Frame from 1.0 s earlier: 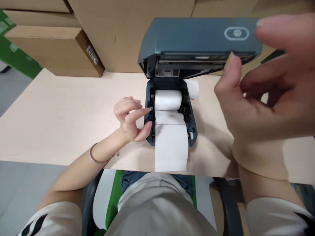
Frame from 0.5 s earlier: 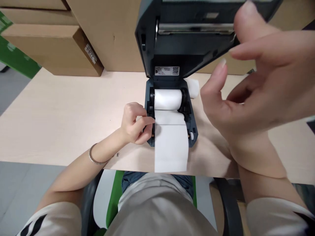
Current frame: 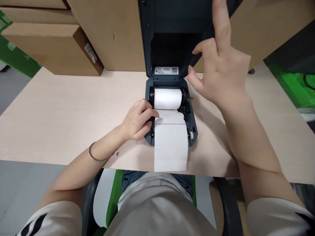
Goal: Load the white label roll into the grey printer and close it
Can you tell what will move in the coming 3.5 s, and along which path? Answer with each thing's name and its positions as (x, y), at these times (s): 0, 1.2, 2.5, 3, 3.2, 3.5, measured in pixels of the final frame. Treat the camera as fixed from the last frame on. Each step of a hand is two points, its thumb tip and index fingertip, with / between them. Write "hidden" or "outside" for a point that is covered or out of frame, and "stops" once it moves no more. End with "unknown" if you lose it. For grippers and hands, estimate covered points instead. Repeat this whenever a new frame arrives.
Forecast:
grey printer's hinged lid: (176, 33) (174, 39) stops
large white label roll: (168, 99) (168, 96) (214, 83) stops
small white paper roll: (194, 87) (194, 87) (194, 87) (192, 88) (203, 75) hidden
left hand: (150, 121)/(158, 118) (149, 111)/(152, 112) stops
right hand: (193, 67)/(185, 56) (166, 104)/(162, 87) (208, 80)/(208, 75) (194, 96)/(196, 96) (212, 82)/(216, 75) unknown

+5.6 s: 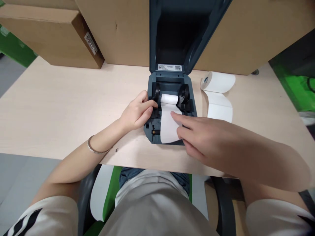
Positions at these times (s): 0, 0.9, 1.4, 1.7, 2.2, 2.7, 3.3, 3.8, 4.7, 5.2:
grey printer's hinged lid: (181, 33) (181, 33) (181, 33) (181, 33) (182, 29) (204, 36) (176, 105) (177, 98) (176, 100) (176, 101)
left hand: (153, 108)/(157, 108) (154, 109)/(161, 107) (152, 110)/(160, 103) (159, 150)/(166, 133) (168, 155)/(165, 153) (164, 155)/(162, 154) (161, 162)/(154, 164) (156, 146)/(170, 131) (163, 146)/(167, 133) (166, 144)/(189, 113)
right hand: (185, 141)/(179, 142) (176, 149)/(176, 144) (184, 157)/(181, 151) (217, 75)/(215, 80) (213, 51)/(194, 39) (260, 18)/(187, 27) (167, 132)/(152, 94) (184, 132)/(182, 98) (186, 143)/(186, 124) unknown

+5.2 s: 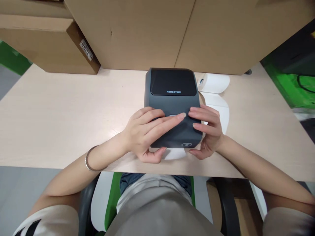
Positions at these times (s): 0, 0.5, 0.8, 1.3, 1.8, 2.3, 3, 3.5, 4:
grey printer's hinged lid: (173, 108) (185, 94) (194, 80) (199, 37) (181, 39) (177, 31) stops
small white paper roll: (166, 103) (166, 103) (166, 103) (166, 103) (166, 103) (166, 103) (174, 100) (193, 78) (197, 91)
left hand: (166, 149)/(187, 117) (149, 137)/(156, 105) (145, 114)/(149, 103) (149, 104)/(155, 75) (147, 86)/(153, 63) (148, 91)/(158, 74) (150, 116)/(154, 112) (150, 114)/(147, 117) (149, 114)/(149, 115)

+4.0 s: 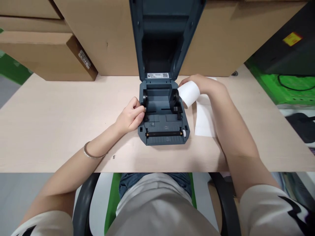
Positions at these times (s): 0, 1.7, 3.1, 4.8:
grey printer's hinged lid: (163, 38) (163, 38) (163, 38) (172, 86)
large white label roll: hidden (215, 89) (160, 101) hidden
right hand: (185, 93)/(180, 92) (217, 112)/(210, 85) (150, 157)/(152, 127) (215, 103)/(196, 69)

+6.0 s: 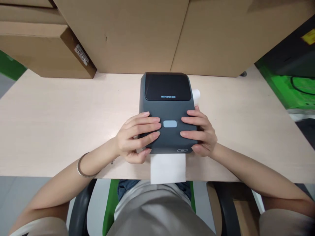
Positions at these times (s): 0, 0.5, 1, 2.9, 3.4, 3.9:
grey printer's hinged lid: (168, 113) (169, 113) (169, 113) (185, 66) (176, 46) (170, 31)
left hand: (149, 150)/(162, 141) (151, 149)/(160, 144) (151, 149)/(160, 142) (156, 90)/(171, 34) unknown

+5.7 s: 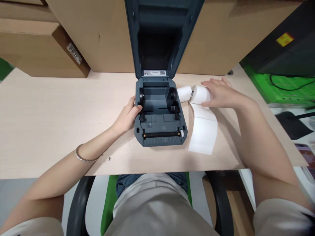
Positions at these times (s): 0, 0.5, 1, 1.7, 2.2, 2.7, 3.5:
small white paper roll: (184, 94) (184, 94) (184, 97) (159, 100) (158, 104) stops
left hand: (139, 106)/(141, 96) (140, 106)/(142, 96) (140, 106)/(142, 96) (140, 106)/(142, 95) (141, 106)/(142, 96) (141, 106)/(143, 97) (151, 130)/(152, 114)
right hand: (199, 102)/(197, 86) (187, 93)/(185, 95) (184, 96)/(179, 94) (164, 100)/(161, 97) (165, 106)/(151, 101) (166, 150)/(154, 133) (177, 152)/(166, 152)

